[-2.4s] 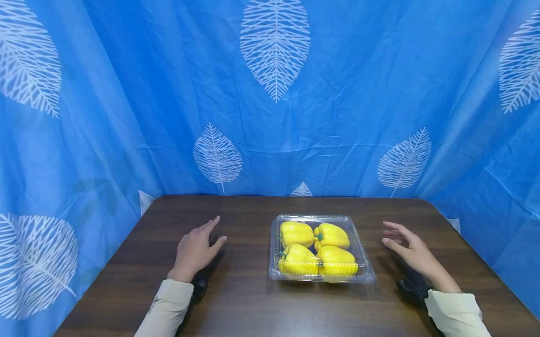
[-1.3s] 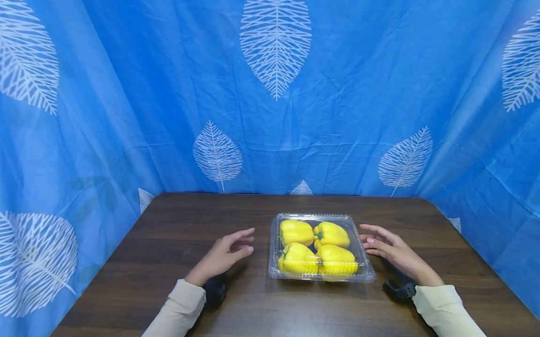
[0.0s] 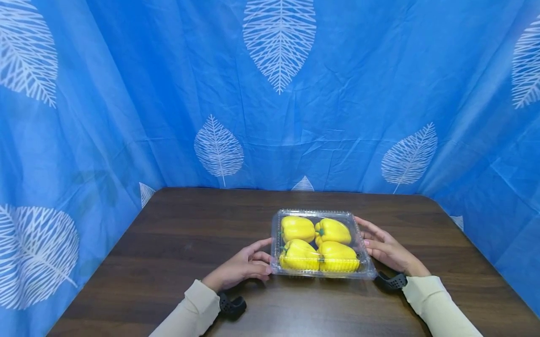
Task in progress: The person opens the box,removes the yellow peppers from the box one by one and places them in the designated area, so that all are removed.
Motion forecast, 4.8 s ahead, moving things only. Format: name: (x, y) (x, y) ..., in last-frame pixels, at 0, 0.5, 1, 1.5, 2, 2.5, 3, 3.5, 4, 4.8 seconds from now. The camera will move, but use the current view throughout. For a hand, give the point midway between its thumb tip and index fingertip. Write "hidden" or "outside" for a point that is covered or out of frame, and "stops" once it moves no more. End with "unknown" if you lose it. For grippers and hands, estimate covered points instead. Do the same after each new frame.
clear plastic box's hinged lid: (321, 239) (321, 240) (321, 240) (320, 240) (321, 239) (320, 240) (320, 240) (321, 233) (320, 222) (321, 199)
left hand: (275, 255) (276, 256) (276, 256) (276, 257) (276, 257) (273, 249) (277, 250) (278, 244) (278, 232) (276, 217)

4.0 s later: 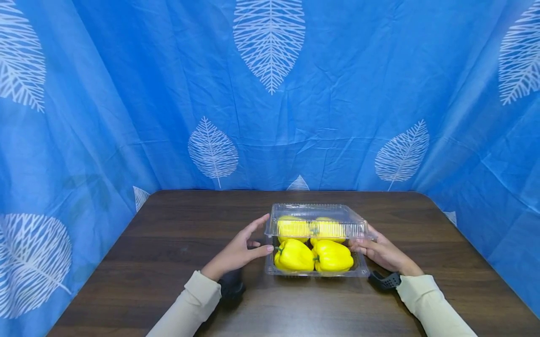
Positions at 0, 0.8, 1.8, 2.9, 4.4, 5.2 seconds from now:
clear plastic box's hinged lid: (315, 221) (316, 198) (311, 178) (308, 187) (307, 198) (307, 198)
left hand: (273, 232) (271, 217) (272, 203) (273, 203) (269, 203) (278, 212)

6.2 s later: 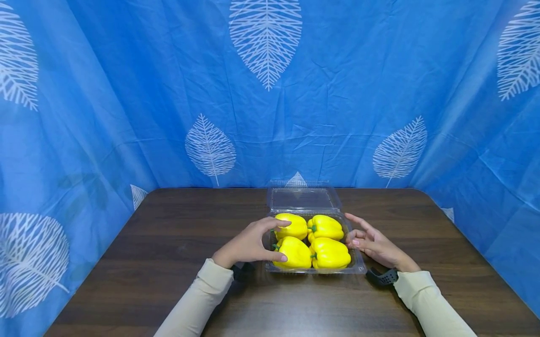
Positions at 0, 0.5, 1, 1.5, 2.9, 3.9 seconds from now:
yellow bell pepper: (293, 253) (293, 253) (292, 253) (293, 253) (290, 247) (282, 236)
left hand: (290, 242) (289, 251) (289, 252) (290, 251) (287, 242) (277, 230)

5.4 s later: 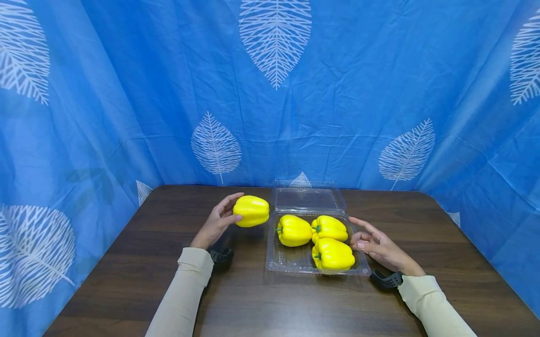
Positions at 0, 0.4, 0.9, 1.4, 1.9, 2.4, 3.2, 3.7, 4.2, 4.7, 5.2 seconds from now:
yellow bell pepper: (251, 212) (252, 214) (252, 220) (255, 223) (257, 223) (259, 222) stops
left hand: (244, 206) (245, 209) (245, 215) (249, 218) (252, 218) (253, 216) (255, 210) (264, 210) (277, 216) (286, 222) (289, 227)

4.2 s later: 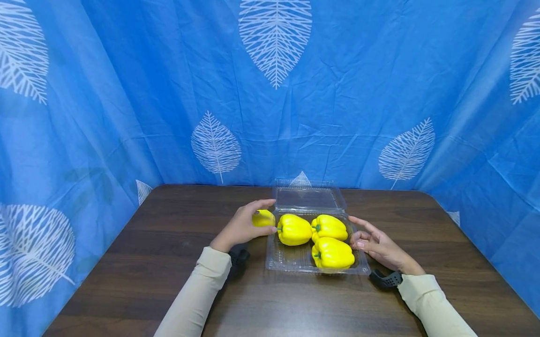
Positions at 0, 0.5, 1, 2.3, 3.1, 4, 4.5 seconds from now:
yellow bell pepper: (294, 229) (294, 229) (294, 230) (294, 228) (288, 222) (266, 207) (249, 201)
left hand: (277, 215) (286, 222) (289, 226) (293, 225) (284, 216) (258, 200) (239, 195)

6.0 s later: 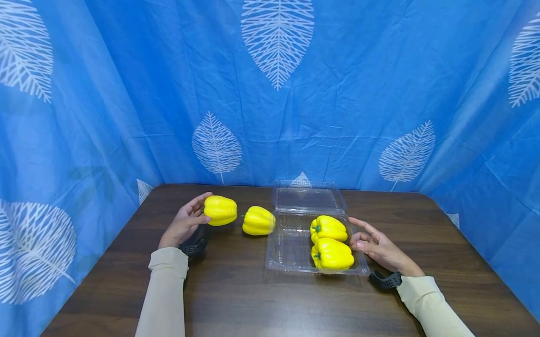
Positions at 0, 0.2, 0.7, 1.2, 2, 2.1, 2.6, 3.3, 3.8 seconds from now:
yellow bell pepper: (220, 211) (221, 212) (223, 216) (226, 218) stops
left hand: (211, 206) (212, 208) (215, 211) (218, 213) (219, 213) (219, 212) (217, 204) (223, 189) (236, 186)

